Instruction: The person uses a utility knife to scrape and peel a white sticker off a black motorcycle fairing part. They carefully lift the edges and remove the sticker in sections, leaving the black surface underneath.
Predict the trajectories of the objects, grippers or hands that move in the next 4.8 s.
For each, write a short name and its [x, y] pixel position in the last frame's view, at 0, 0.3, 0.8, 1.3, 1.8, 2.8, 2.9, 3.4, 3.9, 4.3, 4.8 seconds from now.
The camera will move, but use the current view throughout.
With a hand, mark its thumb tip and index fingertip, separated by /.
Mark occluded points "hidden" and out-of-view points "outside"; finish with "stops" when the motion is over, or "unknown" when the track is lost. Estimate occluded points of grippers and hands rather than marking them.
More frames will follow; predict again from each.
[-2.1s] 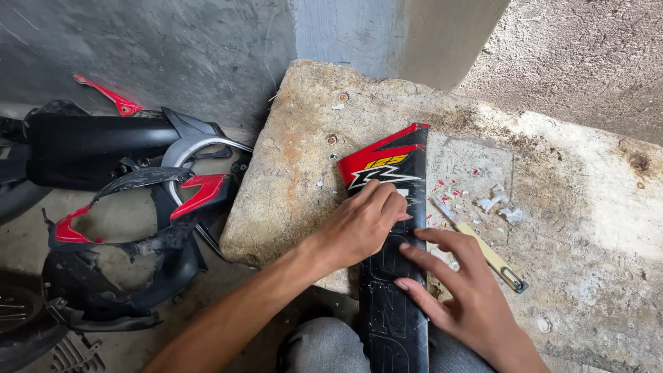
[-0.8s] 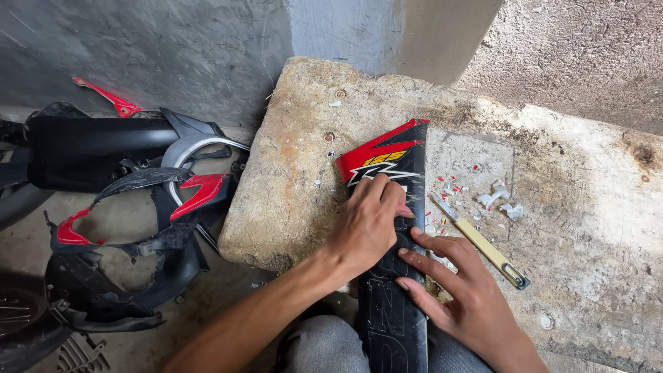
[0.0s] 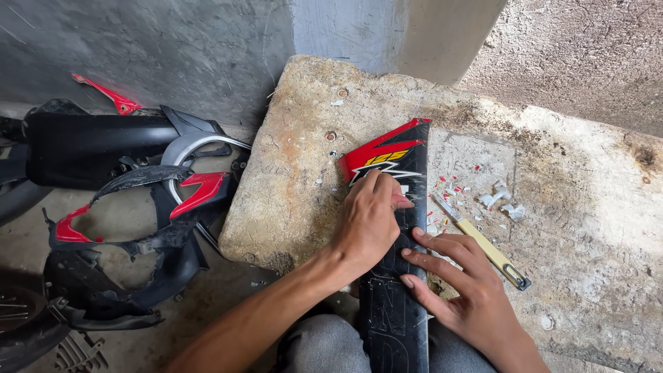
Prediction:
pale yellow utility knife: [483, 242] [483, 242] [483, 242] [483, 242] [483, 242] [483, 242] [483, 242] [483, 242] [474, 234] [491, 212] [446, 222]
left hand: [389, 202]/[396, 199] [387, 203]/[394, 198] [387, 198]/[391, 193] [383, 197]/[387, 193] [383, 193]/[386, 189] [373, 163]/[365, 148] [374, 161]/[367, 148] [372, 164]/[361, 143] [405, 242]/[366, 136] [414, 247]/[377, 151] [428, 236]/[387, 131]
right hand: [407, 283]/[407, 256] [407, 283]/[406, 257] [410, 282]/[409, 259] [410, 282]/[409, 258] [411, 282]/[409, 258] [420, 282]/[420, 256] [420, 283]/[421, 259] [422, 290]/[422, 268] [471, 234]/[477, 222] [491, 214]/[490, 209] [448, 232]/[437, 216]

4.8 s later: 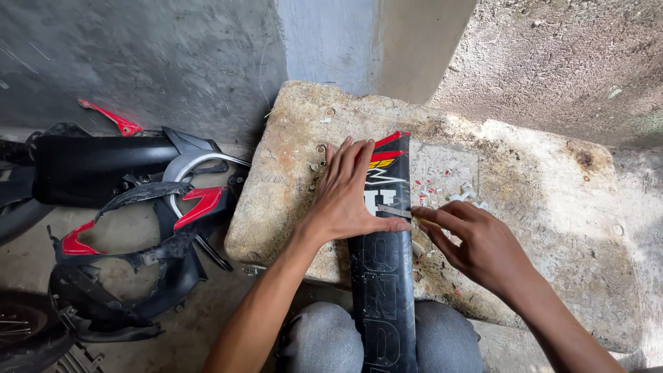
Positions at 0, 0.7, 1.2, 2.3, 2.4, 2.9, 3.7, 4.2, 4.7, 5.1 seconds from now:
pale yellow utility knife: [427, 219] [425, 214] [425, 217] [422, 213] [423, 212] [424, 219] [425, 211] [441, 205] [453, 225] [438, 236]
left hand: [411, 231]/[373, 142] [407, 216]/[371, 144] [406, 220]/[368, 141] [410, 214]/[370, 143] [410, 215]/[370, 143] [410, 220]/[368, 141] [412, 215]/[369, 140] [412, 221]/[372, 141] [387, 197]/[381, 195] [389, 197]/[383, 192]
right hand: [429, 229]/[419, 215] [429, 228]/[420, 222] [424, 231]/[419, 217] [427, 225]/[423, 221] [429, 224]/[424, 219] [424, 227]/[421, 217] [430, 220]/[423, 211] [438, 213]/[432, 198] [442, 228]/[440, 212] [404, 263]/[415, 226]

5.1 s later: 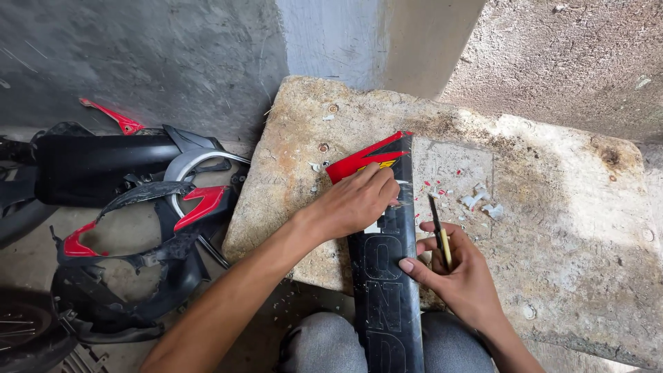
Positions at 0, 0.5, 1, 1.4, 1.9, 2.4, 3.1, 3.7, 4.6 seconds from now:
pale yellow utility knife: [443, 240] [448, 240] [432, 225] [428, 222] [429, 221] [427, 223] [428, 220] [428, 219] [433, 209]
left hand: [392, 199]/[386, 193] [363, 159]/[376, 161] [324, 153]/[308, 111] [410, 224]/[370, 146] [409, 220]/[369, 144] [412, 222]/[369, 143] [415, 221]/[369, 143] [415, 219]/[369, 142] [418, 211]/[369, 143]
right hand: [408, 268]/[419, 229] [408, 267]/[423, 229] [432, 229]/[425, 206] [430, 229]/[423, 219] [431, 229]/[424, 217] [431, 232]/[423, 219] [433, 227]/[429, 216] [433, 227]/[429, 215] [434, 215]/[428, 206]

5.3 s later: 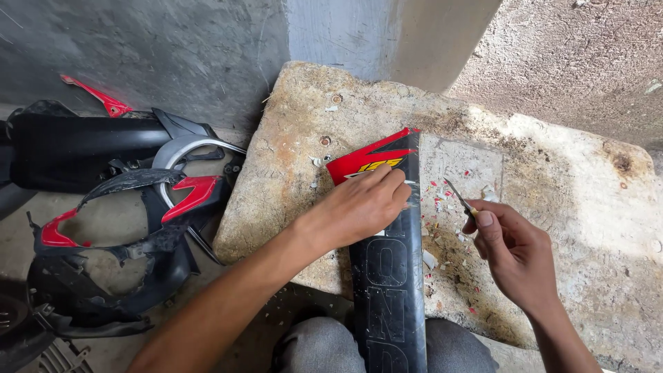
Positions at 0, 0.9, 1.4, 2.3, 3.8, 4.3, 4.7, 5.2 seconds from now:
pale yellow utility knife: [473, 214] [456, 235] [441, 227] [440, 233] [437, 226] stops
left hand: [400, 198]/[393, 196] [388, 167]/[384, 176] [370, 167]/[347, 123] [417, 224]/[376, 139] [406, 229]/[365, 141] [408, 226]/[366, 144] [409, 222]/[364, 144] [412, 222]/[364, 142]
right hand: [479, 218]/[464, 207] [464, 239]/[448, 225] [441, 233]/[435, 222] [435, 241]/[431, 227] [433, 235]/[430, 226] [425, 233]/[427, 226] [430, 232]/[426, 225] [432, 234]/[428, 222]

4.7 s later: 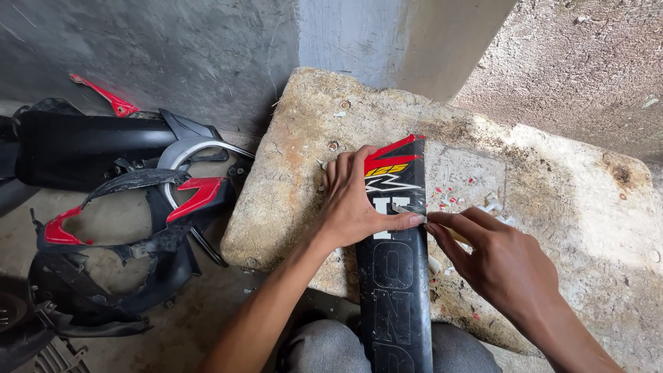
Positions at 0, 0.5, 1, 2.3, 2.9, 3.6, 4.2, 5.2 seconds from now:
pale yellow utility knife: [441, 227] [441, 227] [454, 213] [444, 244] stops
left hand: [417, 223]/[374, 146] [420, 223]/[373, 144] [407, 223]/[391, 161] [399, 204]/[399, 206] [403, 185]/[400, 184] [392, 199]/[390, 202] [391, 199]/[388, 200] [400, 196]/[393, 195]
right hand: [438, 233]/[434, 225] [440, 235]/[436, 223] [458, 210]/[446, 209] [412, 276]/[434, 230] stops

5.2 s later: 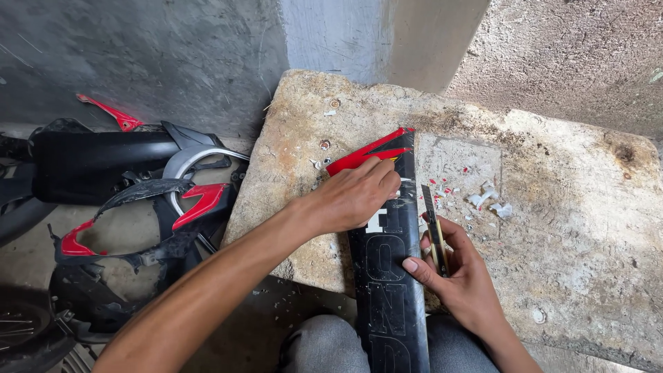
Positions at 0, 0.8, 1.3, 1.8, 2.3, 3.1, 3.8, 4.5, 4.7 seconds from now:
pale yellow utility knife: [435, 233] [434, 234] [437, 234] [437, 234] [437, 232] [437, 230] [438, 219] stops
small white sticker scrap: hidden hidden [400, 197] [399, 196] [398, 190] [332, 119] hidden hidden hidden
left hand: [390, 190]/[383, 190] [388, 191]/[384, 189] [390, 193]/[391, 192] [393, 190]/[385, 189] [391, 185]/[384, 185] [337, 128]/[337, 113] [413, 221]/[373, 137] stops
right hand: [409, 267]/[424, 224] [409, 268]/[423, 224] [411, 269]/[425, 224] [410, 268]/[425, 224] [409, 267]/[426, 222] [419, 256]/[428, 219] [435, 228]/[431, 217] stops

